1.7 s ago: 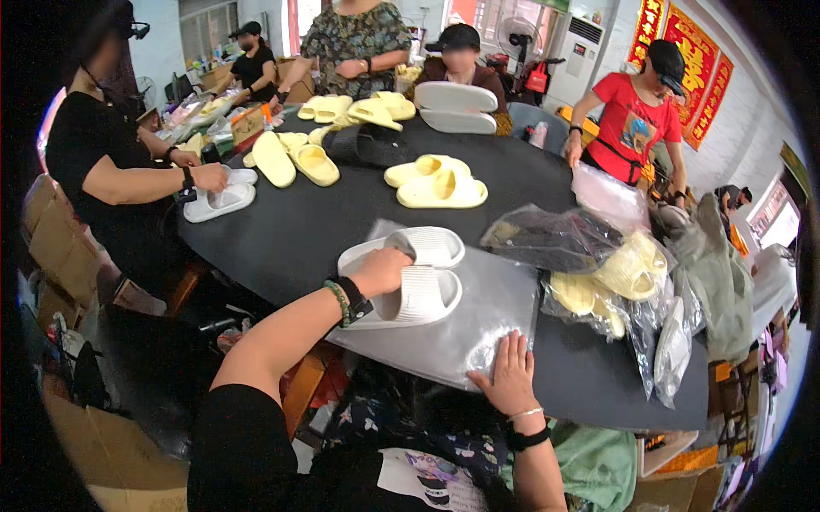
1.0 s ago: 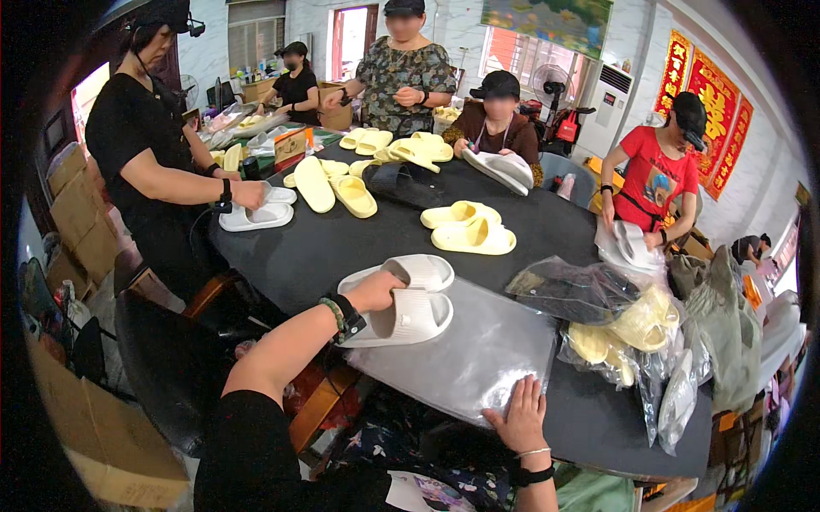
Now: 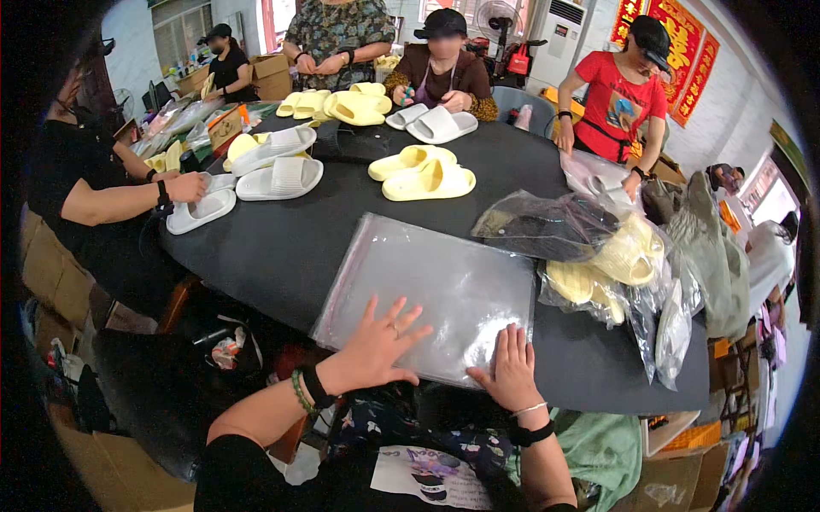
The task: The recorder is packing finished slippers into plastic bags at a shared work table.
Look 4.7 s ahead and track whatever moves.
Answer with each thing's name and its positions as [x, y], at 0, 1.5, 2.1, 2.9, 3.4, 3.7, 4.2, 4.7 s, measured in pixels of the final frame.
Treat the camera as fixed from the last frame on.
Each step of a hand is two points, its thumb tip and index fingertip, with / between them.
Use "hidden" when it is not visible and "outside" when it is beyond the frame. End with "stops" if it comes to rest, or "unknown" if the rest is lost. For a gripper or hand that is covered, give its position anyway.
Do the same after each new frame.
pair of black slippers: [548, 227] [552, 215] [466, 199] [427, 281] [423, 293] [428, 291] [418, 295] [418, 295]
clear plastic bag: [545, 225] [548, 214] [463, 195] [430, 282] [431, 295] [430, 294] [422, 297] [438, 301]
left hand: [416, 376]/[427, 324] [412, 380]/[440, 344] [409, 376]/[440, 343] [401, 335]/[390, 327] [390, 227]/[370, 228] [394, 220]/[385, 205] [356, 206]/[355, 197] [504, 284]/[510, 274]
right hand: [470, 371]/[508, 330] [573, 230]/[563, 205] [525, 266]/[517, 213] [489, 340]/[486, 320] [498, 370]/[499, 340] [501, 368]/[505, 338] [487, 374]/[492, 345] [489, 378]/[489, 352]

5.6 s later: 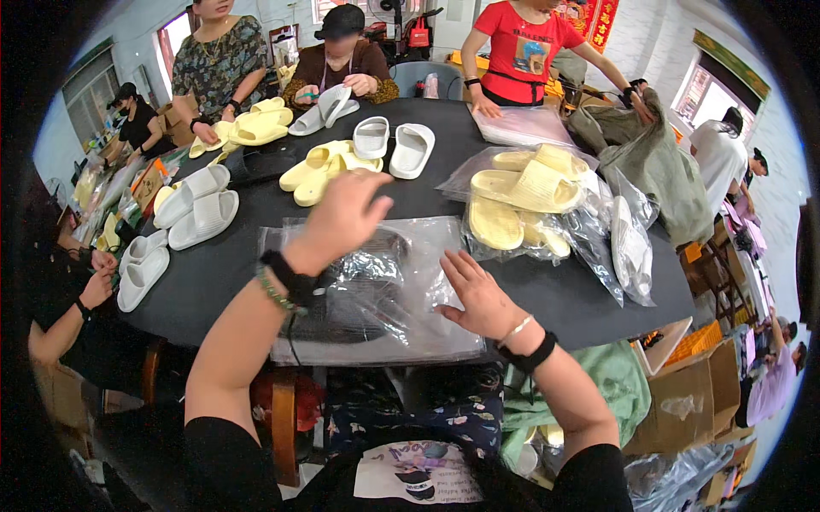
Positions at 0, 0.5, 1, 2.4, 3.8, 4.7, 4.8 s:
pair of black slippers: [348, 284] [348, 284] [348, 284] [308, 280] [320, 281] [229, 193] [229, 193]
left hand: [386, 203]/[386, 178] [263, 288]/[263, 281] [326, 302]/[341, 255] [285, 281]/[278, 273] [320, 276]/[300, 272] [378, 343]/[367, 304] [377, 343]/[367, 303]
right hand: [440, 310]/[447, 259] [441, 336]/[443, 260] [441, 340]/[439, 262] [427, 360]/[428, 283] [420, 361]/[448, 306] [411, 362]/[437, 308] [412, 361]/[438, 306]

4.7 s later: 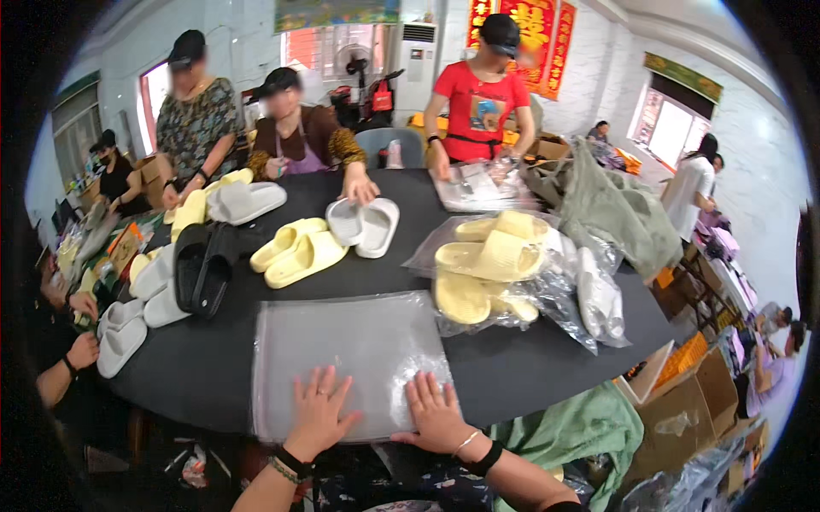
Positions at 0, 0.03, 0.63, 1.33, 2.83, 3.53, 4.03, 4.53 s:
pair of yellow slippers: [493, 248] [493, 248] [493, 248] [493, 248] [362, 302] [343, 351] [341, 359] [341, 359]
clear plastic bag: [483, 246] [483, 246] [483, 246] [483, 246] [348, 299] [331, 353] [344, 358] [342, 357]
left hand: [364, 417]/[351, 380] [364, 416]/[351, 380] [364, 412]/[352, 376] [363, 412]/[351, 376] [367, 403]/[356, 371] [313, 386]/[307, 359] [236, 349]/[233, 345] [266, 350]/[244, 334]
right hand: [398, 433]/[419, 380] [399, 432]/[420, 379] [500, 247]/[511, 192] [508, 236]/[520, 173] [458, 334]/[433, 292] [426, 386]/[396, 348] [438, 393]/[417, 360] [442, 399]/[431, 372]

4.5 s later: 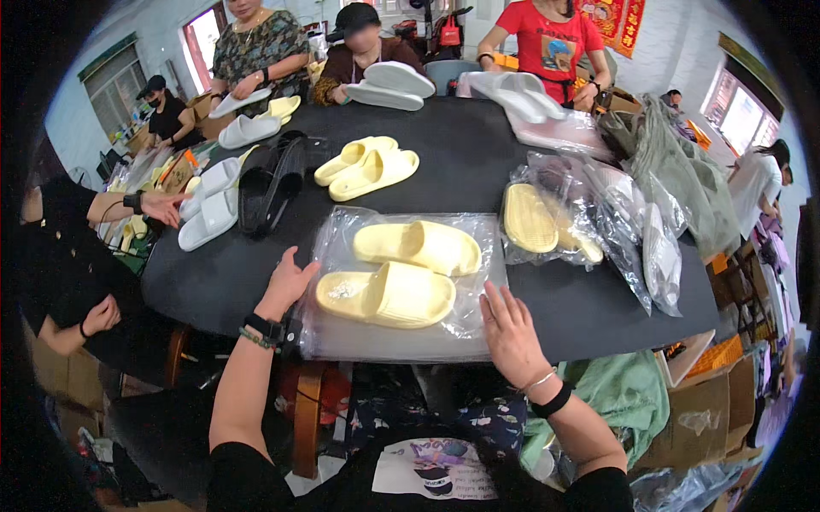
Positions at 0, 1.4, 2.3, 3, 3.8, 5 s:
left hand: [323, 264]/[301, 248] [297, 261]/[288, 240] [449, 338]/[458, 304] [499, 338]/[498, 326] [496, 356]/[503, 337] [315, 254]/[305, 261]
right hand: [497, 329]/[492, 298] [506, 329]/[503, 305] [513, 321]/[511, 297] [528, 310]/[512, 298] [495, 258]/[488, 237] [489, 342]/[492, 259]

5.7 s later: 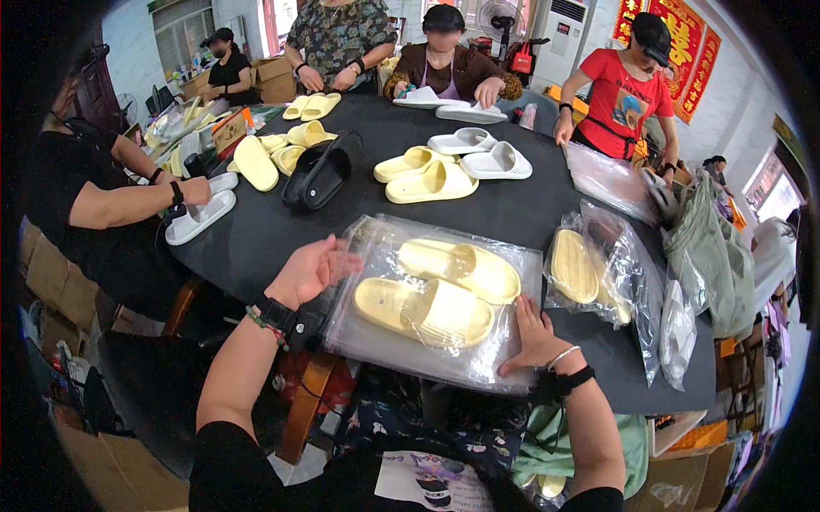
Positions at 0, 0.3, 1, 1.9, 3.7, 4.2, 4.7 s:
pair of yellow slippers: [439, 292] [439, 292] [439, 292] [444, 295] [379, 292] [280, 257] [392, 281]
left hand: [337, 241]/[347, 239] [365, 285]/[376, 267] [355, 313]/[412, 267] [412, 310]/[453, 280] [380, 294]/[371, 284] [275, 258]/[272, 255] [399, 275]/[391, 273]

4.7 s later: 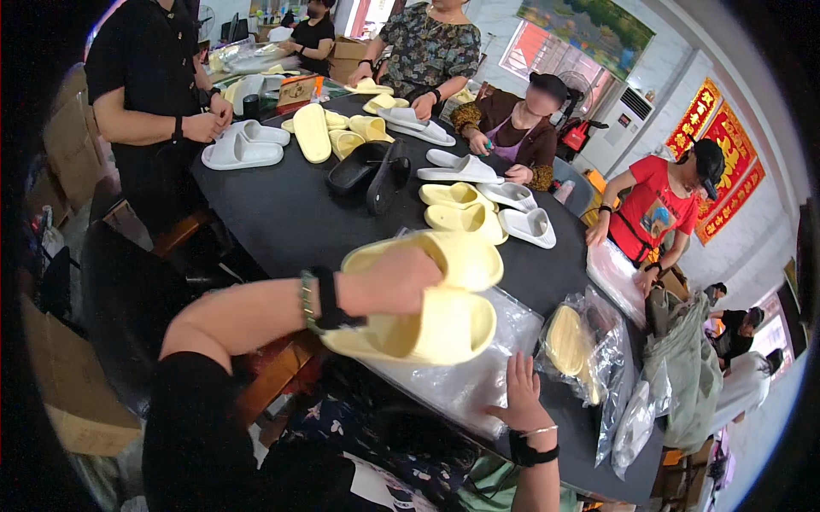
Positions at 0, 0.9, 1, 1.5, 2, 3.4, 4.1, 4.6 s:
pair of yellow slippers: [416, 296] [383, 261] [382, 195] [322, 138] stops
pair of yellow slippers: [574, 347] [574, 347] [574, 347] [574, 347] [574, 347] [621, 322] [443, 304] [440, 321]
clear plastic bag: [577, 346] [577, 346] [577, 346] [577, 346] [577, 346] [619, 320] [430, 298] [434, 321]
left hand: [428, 294]/[421, 289] [399, 253]/[394, 252] [390, 182]/[390, 180] [411, 302]/[423, 264] [439, 400]/[456, 367] [438, 396]/[457, 366] [412, 350]/[414, 335] [397, 364]/[388, 358]

